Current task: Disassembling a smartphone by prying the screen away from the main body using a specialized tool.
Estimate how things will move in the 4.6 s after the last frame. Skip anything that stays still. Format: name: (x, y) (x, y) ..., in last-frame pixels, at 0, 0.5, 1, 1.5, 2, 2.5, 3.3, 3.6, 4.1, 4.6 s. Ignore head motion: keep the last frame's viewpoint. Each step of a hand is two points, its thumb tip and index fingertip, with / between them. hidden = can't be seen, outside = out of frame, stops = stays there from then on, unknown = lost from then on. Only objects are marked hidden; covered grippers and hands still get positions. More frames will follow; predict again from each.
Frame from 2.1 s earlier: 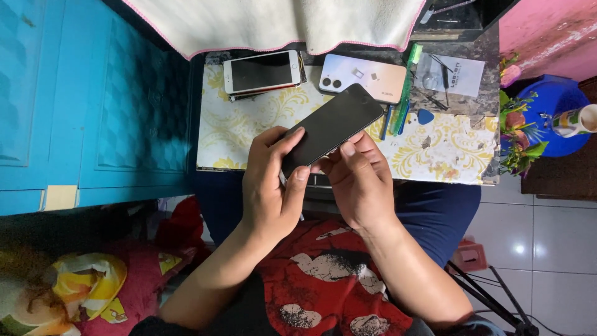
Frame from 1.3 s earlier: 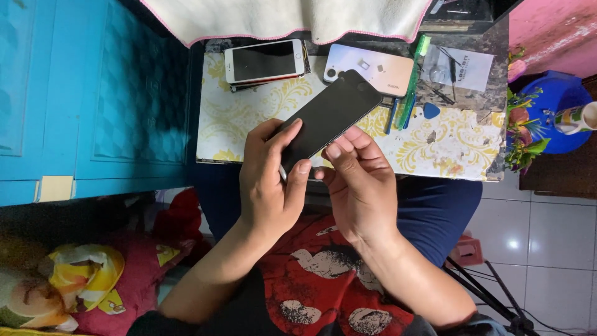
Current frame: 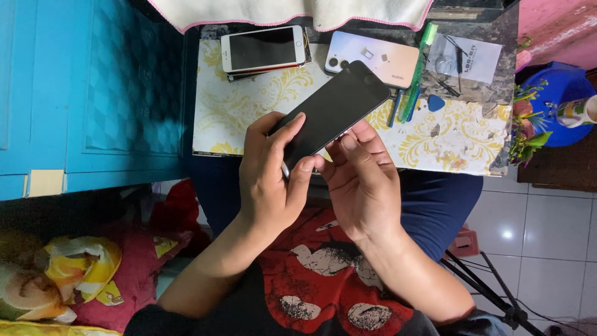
black-screen smartphone: (336, 109) (337, 111) (331, 111) (336, 112) (327, 129) (296, 186) (283, 181) (284, 172) stops
left hand: (309, 157)/(301, 113) (308, 155)/(302, 112) (307, 157)/(299, 114) (307, 159)/(301, 115) (277, 149)/(306, 120) (274, 143)/(323, 132) (228, 123)/(275, 131) (196, 140)/(260, 130) (191, 195)/(271, 130) (203, 216)/(283, 109)
right hand: (349, 143)/(342, 122) (353, 139)/(337, 128) (359, 140)/(342, 136) (339, 153)/(330, 140) (393, 129)/(394, 122) (363, 140)/(349, 86) (338, 186)/(319, 170) (357, 206)/(315, 182) (315, 219)/(300, 181) (325, 228)/(305, 194)

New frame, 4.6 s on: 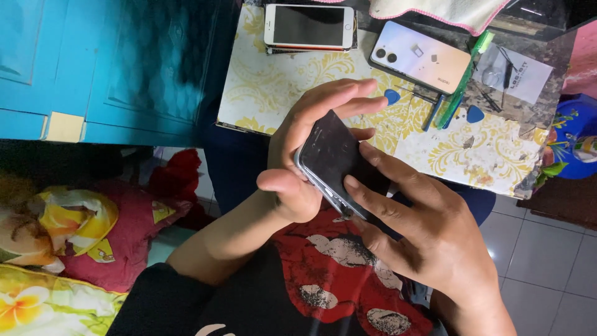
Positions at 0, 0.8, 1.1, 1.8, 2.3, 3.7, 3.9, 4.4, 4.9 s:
black-screen smartphone: (340, 163) (340, 137) (333, 139) (343, 134) (342, 137) (356, 139) (358, 136) (353, 138) (336, 140)
left hand: (260, 190)/(354, 92) (273, 119)/(333, 90) (252, 118)/(317, 94) (328, 133)/(325, 69) (317, 147)/(319, 83) (339, 159)/(333, 92) (342, 151)/(338, 89) (334, 156)/(325, 95) (317, 150)/(306, 91)
right hand: (360, 223)/(350, 185) (364, 204)/(350, 148) (347, 213)/(339, 147) (360, 187)/(354, 143) (348, 197)/(351, 161) (359, 204)/(369, 168) (366, 206)/(374, 159) (379, 200)/(377, 176) (485, 118)/(481, 107)

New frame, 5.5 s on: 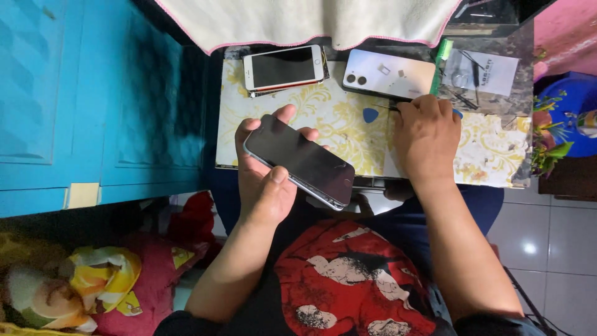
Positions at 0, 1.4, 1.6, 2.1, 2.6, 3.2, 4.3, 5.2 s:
black-screen smartphone: (300, 161) (303, 159) (302, 159) (301, 154) (303, 147) (301, 157) (317, 140) (351, 141)
small black precision screwdriver: (392, 108) (355, 196) (356, 198) (356, 196) (351, 186) (350, 199) (387, 127) (387, 127)
left hand: (281, 173)/(259, 128) (291, 189)/(247, 146) (291, 190)/(246, 147) (285, 181)/(243, 140) (284, 162)/(253, 125) (299, 150)/(261, 125) (293, 129)/(302, 118) (324, 132)/(315, 107)
right hand: (400, 116)/(405, 116) (360, 212)/(362, 205) (362, 211)/(361, 204) (364, 204)/(360, 198) (358, 197)/(357, 186) (360, 210)/(358, 206) (322, 176)/(321, 148) (377, 144)/(376, 136)

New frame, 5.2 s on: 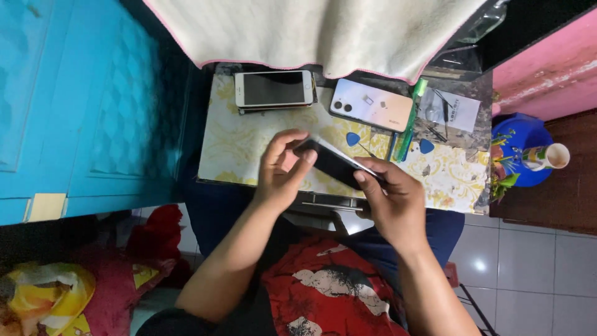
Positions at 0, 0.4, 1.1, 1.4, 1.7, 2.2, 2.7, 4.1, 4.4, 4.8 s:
black-screen smartphone: (338, 164) (344, 177) (340, 177) (349, 179) (359, 173) (349, 185) (347, 186) (319, 168) (313, 174) (321, 169)
left hand: (313, 154)/(305, 131) (340, 180)/(337, 168) (327, 172)/(322, 168) (335, 174)/(328, 167) (344, 181)/(324, 130) (335, 196)/(331, 183) (336, 197)/(331, 186) (319, 154)/(297, 129) (309, 161)/(280, 137) (304, 166)/(277, 145)
right hand: (361, 169)/(361, 161) (361, 183)/(358, 174) (382, 176)/(376, 171) (367, 180)/(372, 171) (388, 158)/(382, 155) (361, 200)/(362, 186) (363, 202)/(361, 191) (356, 147)/(365, 134) (353, 144)/(361, 133) (361, 143)/(361, 132)

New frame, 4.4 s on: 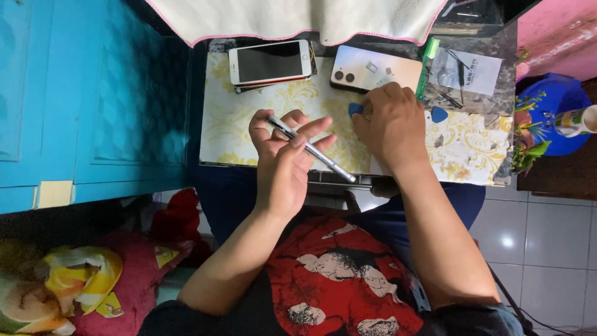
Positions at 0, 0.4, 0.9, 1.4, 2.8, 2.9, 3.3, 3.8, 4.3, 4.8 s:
black-screen smartphone: (311, 149) (318, 144) (311, 138) (321, 144) (323, 139) (322, 140) (321, 140) (323, 138) stops
small black precision screwdriver: hidden hidden (392, 123) (365, 172) (344, 159) (344, 159) (329, 149) (328, 145) hidden hidden
left hand: (305, 135)/(275, 113) (299, 141)/(270, 121) (290, 135)/(271, 119) (306, 141)/(290, 130) (312, 137)/(293, 117) (313, 138)/(293, 117) (311, 138)/(292, 117) (315, 137)/(301, 122) (311, 132)/(295, 126) (313, 134)/(298, 129)
right hand: (359, 117)/(368, 105) (367, 116)/(366, 104) (399, 126)/(397, 123) (364, 172)/(358, 158) (338, 153)/(335, 149) (338, 153)/(336, 149) (335, 156)/(328, 153) (341, 153)/(333, 147) (388, 156)/(375, 162) (339, 140)/(367, 164)

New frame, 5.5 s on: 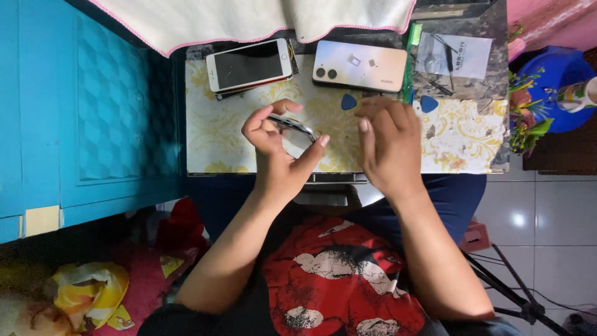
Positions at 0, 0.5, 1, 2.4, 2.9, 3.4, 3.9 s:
black-screen smartphone: (294, 128) (323, 124) (286, 127) (278, 130) (281, 132) (284, 132) (287, 131)
blue triangular opening pick: (348, 102) (348, 102) (348, 102) (319, 146) (322, 142) (315, 138) (315, 128)
left hand: (328, 140)/(273, 108) (326, 152)/(269, 92) (302, 125)/(276, 115) (291, 126)/(270, 121) (297, 132)/(274, 125) (296, 130)/(278, 120) (297, 129)/(279, 116)
right hand: (369, 118)/(358, 118) (349, 139)/(348, 128) (336, 154)/(326, 146) (320, 150)/(318, 147) (325, 146)/(322, 143) (318, 142)/(319, 142) (311, 133)/(314, 131)

